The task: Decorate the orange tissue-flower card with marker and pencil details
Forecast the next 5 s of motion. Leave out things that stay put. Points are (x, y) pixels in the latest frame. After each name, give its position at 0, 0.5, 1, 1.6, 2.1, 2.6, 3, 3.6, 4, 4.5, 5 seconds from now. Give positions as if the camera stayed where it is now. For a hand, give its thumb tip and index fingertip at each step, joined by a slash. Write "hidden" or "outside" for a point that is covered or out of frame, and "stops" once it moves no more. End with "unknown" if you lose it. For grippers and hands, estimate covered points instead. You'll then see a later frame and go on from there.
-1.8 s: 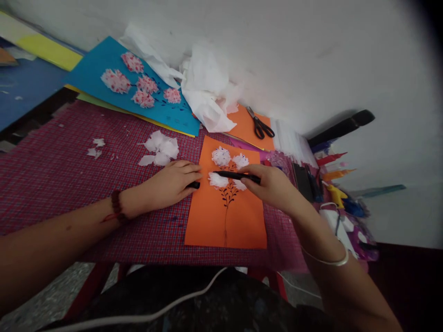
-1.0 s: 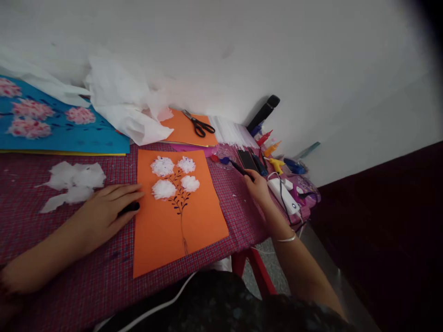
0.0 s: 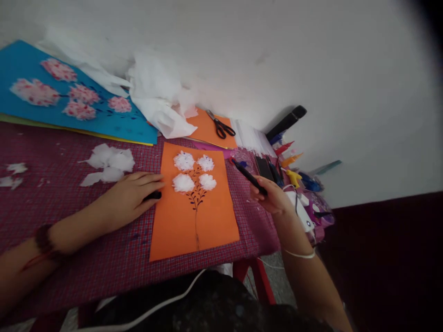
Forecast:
black marker pen: (250, 178) (206, 180) (203, 190) (212, 182) (211, 184) (201, 175) (210, 181) (207, 187) (208, 190) (196, 196) (207, 192)
right hand: (256, 178)/(247, 181) (219, 188)/(212, 185) (211, 194)/(203, 190) (217, 188)/(212, 181) (218, 191)/(212, 185) (209, 178)/(203, 175) (218, 188)/(213, 183) (218, 192)/(213, 187) (218, 196)/(212, 190) (210, 202)/(203, 196) (220, 199)/(214, 192)

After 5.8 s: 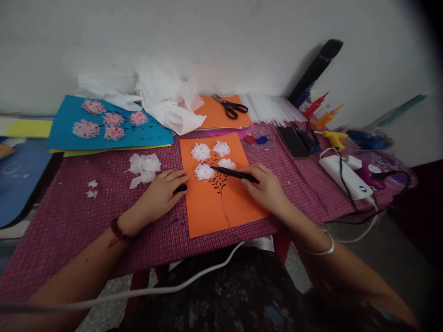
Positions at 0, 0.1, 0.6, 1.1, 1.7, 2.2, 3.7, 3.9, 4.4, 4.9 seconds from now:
black marker pen: (235, 173) (224, 176) (237, 168) (232, 182) (230, 187) (229, 170) (262, 147) (247, 151) (245, 158) (247, 156)
right hand: (243, 179)/(236, 173) (237, 180)/(229, 175) (244, 171)/(238, 166) (241, 185)/(233, 180) (240, 194)/(231, 187) (239, 176)/(231, 169) (270, 151)/(266, 146) (257, 155)/(253, 152) (254, 159)/(248, 157) (255, 158)/(249, 156)

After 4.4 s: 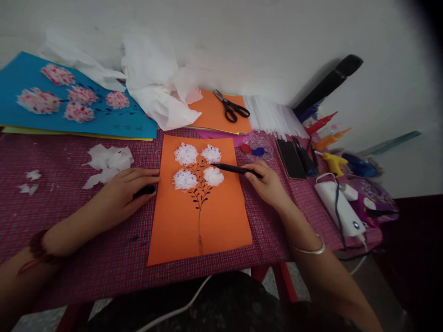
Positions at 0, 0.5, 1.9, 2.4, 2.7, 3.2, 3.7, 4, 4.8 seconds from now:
black marker pen: (236, 170) (238, 168) (236, 180) (233, 181) (242, 182) (240, 181) (240, 178) (245, 179) (237, 188)
black marker cap: (145, 191) (145, 190) (146, 190) (144, 190) (145, 190) (144, 190) (143, 190) (143, 190) (133, 188)
left hand: (154, 192)/(163, 183) (153, 192)/(162, 183) (154, 188)/(162, 183) (154, 190)/(160, 182) (154, 190)/(160, 181) (153, 190)/(160, 182) (152, 191)/(160, 181) (153, 192)/(160, 181) (148, 188)/(147, 185)
right hand: (245, 172)/(239, 169) (247, 172)/(241, 168) (246, 183)/(240, 178) (245, 184)/(237, 179) (250, 185)/(245, 180) (249, 183)/(244, 178) (249, 182)/(245, 178) (254, 188)/(250, 185) (245, 199)/(238, 187)

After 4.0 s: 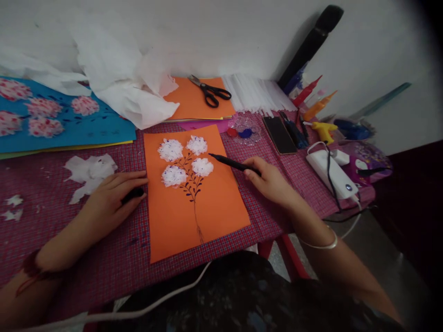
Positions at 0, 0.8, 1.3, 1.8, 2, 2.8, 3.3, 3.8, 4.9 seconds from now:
black marker pen: (235, 164) (228, 174) (232, 172) (234, 180) (231, 182) (236, 160) (233, 165) (235, 163) (237, 159)
black marker cap: (134, 195) (121, 194) (120, 199) (127, 203) (126, 201) (129, 201) stops
left hand: (143, 194)/(149, 182) (137, 191)/(137, 189) (140, 195)/(139, 197) (144, 200)/(146, 198) (145, 200)/(148, 196) (146, 200)/(149, 195) stops
right hand: (245, 171)/(241, 169) (237, 183)/(229, 173) (240, 181)/(233, 172) (241, 192)/(234, 180) (239, 193)/(234, 181) (247, 170)/(242, 166) (241, 166)/(238, 164) (240, 165)/(237, 164) (242, 162)/(240, 160)

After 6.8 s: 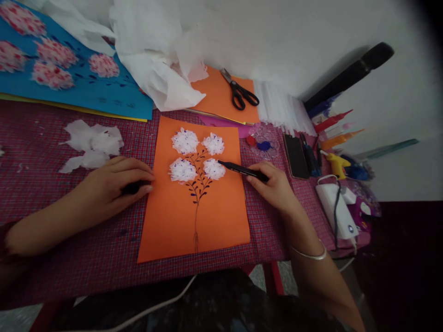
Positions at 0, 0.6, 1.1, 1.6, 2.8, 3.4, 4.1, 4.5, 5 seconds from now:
black marker pen: (243, 171) (239, 177) (233, 180) (242, 181) (217, 162) (210, 173) (196, 182) (176, 205) (174, 200)
black marker cap: (132, 188) (133, 188) (110, 164) (122, 153) (163, 144) (169, 155) (162, 164) (137, 195) (138, 192)
left hand: (149, 185)/(155, 185) (150, 185)/(154, 185) (138, 169)/(141, 168) (122, 170)/(136, 154) (163, 158)/(162, 156) (163, 173)/(165, 165) (162, 159)/(167, 167) (152, 149)/(169, 167) (165, 164)/(178, 169)
right hand: (247, 177)/(244, 174) (244, 181)/(240, 177) (243, 184)/(240, 178) (249, 186)/(246, 181) (239, 178)/(233, 165) (229, 186)/(225, 174) (201, 198)/(197, 182) (187, 219)/(180, 204) (186, 213)/(178, 201)

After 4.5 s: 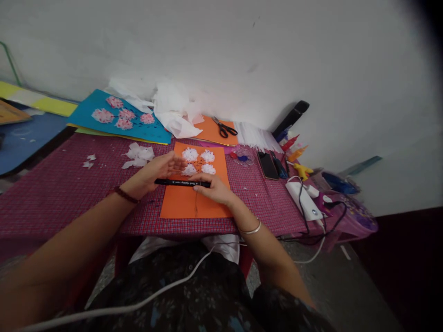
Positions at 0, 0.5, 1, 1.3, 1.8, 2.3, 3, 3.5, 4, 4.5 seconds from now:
black marker pen: (186, 184) (184, 182) (201, 171) (251, 174) (260, 187) stops
black marker cap: (161, 182) (162, 181) (179, 164) (238, 165) (249, 172) stops
orange card with white tissue flowers: (197, 180) (197, 180) (197, 180) (197, 180) (207, 182) (207, 169) (204, 143) (202, 136) (198, 145) (197, 147)
left hand: (176, 151)/(183, 161) (182, 156)/(188, 162) (171, 145)/(179, 153) (173, 150)/(176, 157) (171, 152)/(169, 152) (187, 159)/(191, 159) (184, 164)/(189, 164) (189, 154)/(190, 158) (183, 155)/(183, 161) (184, 162)/(183, 164)
right hand: (192, 188)/(188, 183) (192, 187)/(187, 183) (212, 176)/(205, 171) (256, 181)/(252, 175) (239, 192)/(234, 183) (239, 181)/(239, 172) (230, 152)/(229, 149) (227, 157)/(225, 156) unknown

